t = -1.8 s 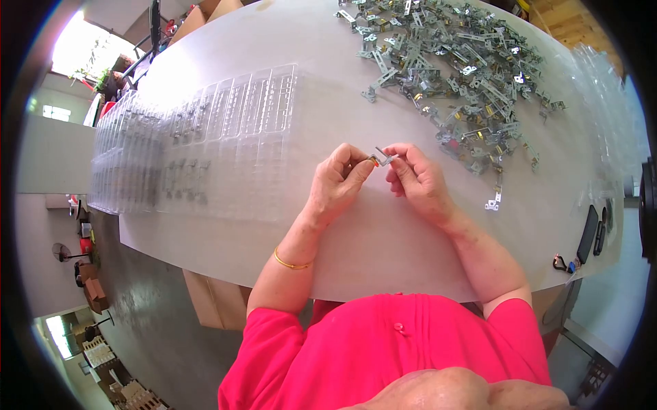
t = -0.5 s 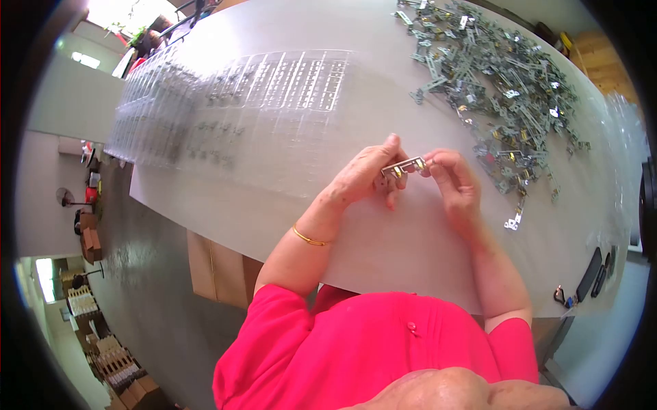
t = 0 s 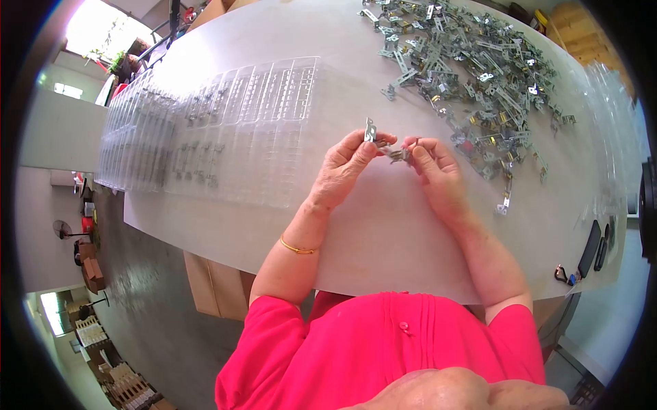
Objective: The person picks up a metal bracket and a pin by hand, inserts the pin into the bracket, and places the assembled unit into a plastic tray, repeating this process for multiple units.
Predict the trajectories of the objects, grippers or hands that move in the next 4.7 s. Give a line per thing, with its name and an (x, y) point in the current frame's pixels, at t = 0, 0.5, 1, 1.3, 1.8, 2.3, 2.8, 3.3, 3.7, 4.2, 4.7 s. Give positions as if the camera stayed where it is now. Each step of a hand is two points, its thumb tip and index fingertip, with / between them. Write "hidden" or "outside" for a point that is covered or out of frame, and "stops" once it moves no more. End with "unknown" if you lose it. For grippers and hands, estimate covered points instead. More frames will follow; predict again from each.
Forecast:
bent metal bracket: (382, 147) (385, 156) (386, 160) (387, 170) (375, 163) (390, 164) (390, 173) (399, 158) (393, 139) (394, 142) (394, 146)
thin metal pin: (413, 145) (398, 155) (395, 156) (403, 157) (400, 151) (396, 151) (406, 153) (412, 144) (411, 143) (393, 162) (395, 164)
left hand: (371, 143)/(386, 136) (381, 149)/(389, 161) (389, 163)/(387, 166) (395, 174)/(387, 173) (377, 145)/(384, 164) (393, 166)/(388, 173) (397, 180)/(391, 174) (388, 166)/(392, 153) (389, 162)/(391, 140) (391, 168)/(387, 136) (389, 170)/(389, 139)
right hand: (419, 147)/(413, 144) (404, 164)/(400, 161) (403, 168)/(403, 157) (406, 166)/(409, 159) (405, 162)/(407, 160) (409, 163)/(404, 156) (409, 160)/(406, 154) (417, 151)/(412, 148) (414, 154)/(412, 151) (402, 170)/(402, 163) (405, 168)/(408, 167)

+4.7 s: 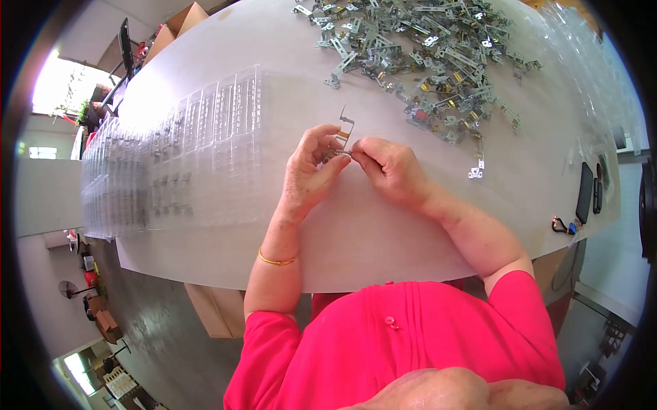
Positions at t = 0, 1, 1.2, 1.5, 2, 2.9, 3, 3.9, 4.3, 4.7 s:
bent metal bracket: (346, 134) (356, 144) (344, 136) (291, 127) (180, 191) (196, 189) stops
thin metal pin: (348, 153) (367, 120) (371, 116) (365, 119) (354, 130) stops
left hand: (345, 159)/(337, 129) (349, 160)/(341, 151) (335, 151)/(328, 145) (287, 144)/(280, 139) (179, 194)/(175, 195) (175, 198)/(175, 200) (177, 198)/(178, 201) (190, 195)/(181, 196) (192, 197)/(179, 193) (195, 203)/(180, 194)
right hand: (359, 155)/(362, 152) (371, 128)/(365, 125) (376, 124)/(368, 119) (371, 130)/(363, 126) (362, 138)/(356, 134) stops

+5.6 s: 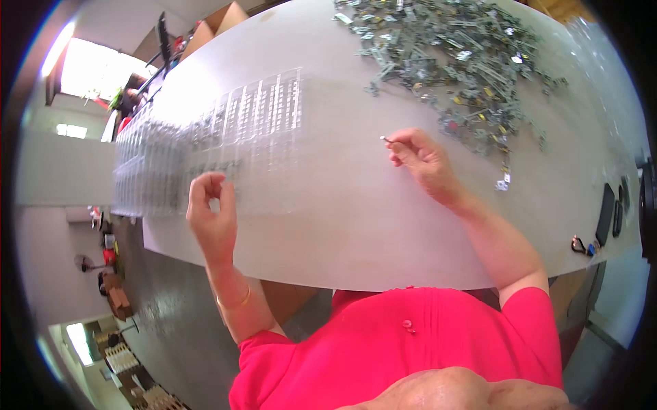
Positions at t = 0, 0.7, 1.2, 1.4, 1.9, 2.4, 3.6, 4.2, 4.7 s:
thin metal pin: (386, 139) (386, 142) (382, 147) (380, 149) (386, 162) (392, 175) (388, 173) (403, 130) (395, 134)
bent metal bracket: hidden hidden hidden hidden hidden hidden (465, 110) (363, 130) (374, 129)
left hand: (231, 187)/(220, 180) outside outside outside (465, 132)/(459, 124) (458, 128)/(436, 124) (459, 121)/(453, 123) (360, 140)/(357, 146) (378, 137)/(365, 125)
right hand: (393, 148)/(391, 145) (391, 152)/(390, 152) (389, 154)/(389, 154) (389, 157)/(388, 153) (382, 172)/(379, 169) (383, 175)/(378, 172) (377, 175)/(375, 169) (408, 137)/(411, 136) (405, 142)/(407, 138)

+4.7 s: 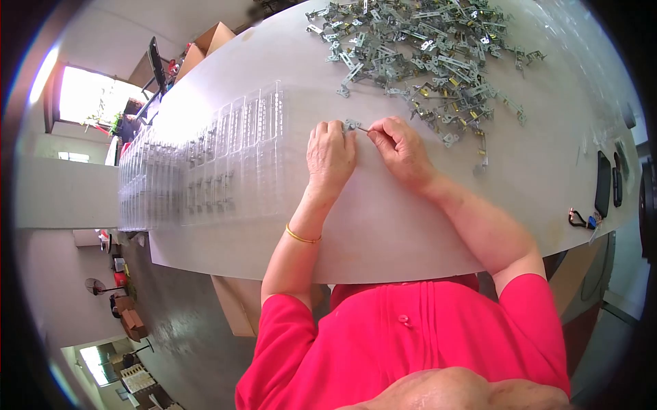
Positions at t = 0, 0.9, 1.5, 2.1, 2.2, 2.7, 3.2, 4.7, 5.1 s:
thin metal pin: (363, 129) (343, 128) (343, 132) (345, 126) (346, 125) (344, 129) (349, 135) (342, 131) (343, 133)
bent metal bracket: (347, 128) (326, 136) (337, 144) (328, 141) (329, 140) (338, 139) (345, 150) (328, 134) (332, 135)
left hand: (351, 135)/(339, 126) (326, 132)/(331, 139) (341, 140)/(341, 139) (322, 132)/(333, 136) (323, 132)/(335, 136) (336, 139)/(341, 140) (342, 148)/(345, 150) (323, 133)/(334, 144) (328, 135)/(336, 146)
right hand: (374, 135)/(375, 132) (350, 132)/(350, 128) (352, 139)/(350, 134) (351, 132)/(353, 133) (352, 132)/(354, 133) (354, 134)/(354, 134) (355, 137)/(351, 140) (349, 136)/(349, 138) (349, 138)/(350, 139)

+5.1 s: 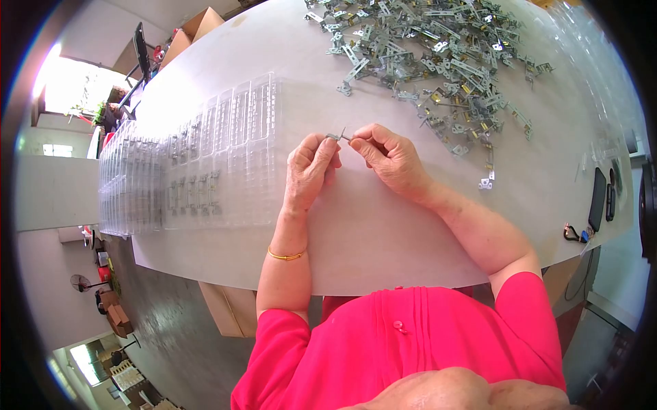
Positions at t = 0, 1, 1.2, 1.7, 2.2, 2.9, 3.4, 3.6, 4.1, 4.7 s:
thin metal pin: (347, 138) (364, 122) (351, 131) (348, 134) (350, 138) (359, 121) (352, 131) (350, 141) (355, 129) (355, 129)
bent metal bracket: (334, 139) (336, 141) (326, 140) (344, 147) (347, 155) (350, 140) (343, 128) (349, 129) (338, 131) (334, 137)
left hand: (329, 139)/(337, 151) (332, 139)/(339, 152) (319, 134)/(330, 147) (339, 144)/(343, 156) (356, 160)/(349, 163) (340, 151)/(341, 145) (341, 145)/(336, 138) (347, 146)/(339, 136) (330, 141)/(328, 147) (334, 143)/(324, 146)
right hand: (354, 145)/(354, 145) (366, 132)/(367, 130) (357, 139)/(357, 139) (359, 141)/(355, 137) (354, 148)/(349, 148) (367, 127)/(361, 127) (359, 139)/(359, 136) (356, 145)/(359, 143) (364, 137)/(366, 139) (362, 136)/(364, 139)

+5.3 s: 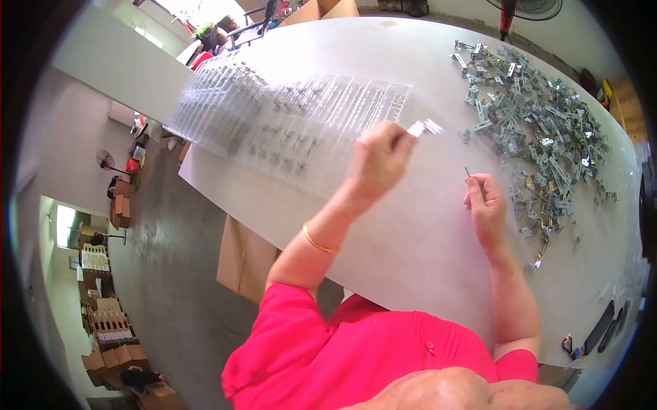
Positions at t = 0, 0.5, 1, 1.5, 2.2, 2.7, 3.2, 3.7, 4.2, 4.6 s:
thin metal pin: (467, 172) (464, 172) (464, 174) (459, 176) (437, 211) (431, 204) (431, 205) (459, 201) (486, 168) (478, 167)
bent metal bracket: (419, 129) (308, 91) (319, 91) hidden hidden hidden hidden hidden hidden hidden
bent metal bracket: hidden hidden hidden hidden hidden (511, 143) (491, 124) (452, 165) (455, 177) (450, 171)
left hand: (412, 137)/(405, 138) (309, 91)/(302, 98) (320, 91)/(312, 93) (344, 84)/(338, 86) (512, 173)/(513, 165) (507, 144)/(508, 141) (491, 113)/(490, 116) (433, 159)/(434, 158) (453, 179)/(445, 157) (452, 172)/(450, 174)
right hand: (470, 179)/(467, 184) (467, 180)/(465, 185) (467, 180)/(465, 185) (467, 183)/(467, 185) (438, 210)/(435, 203) (437, 210)/(441, 209) (437, 210)/(443, 209) (461, 202)/(456, 207) (489, 174)/(480, 178) (482, 176)/(475, 178)

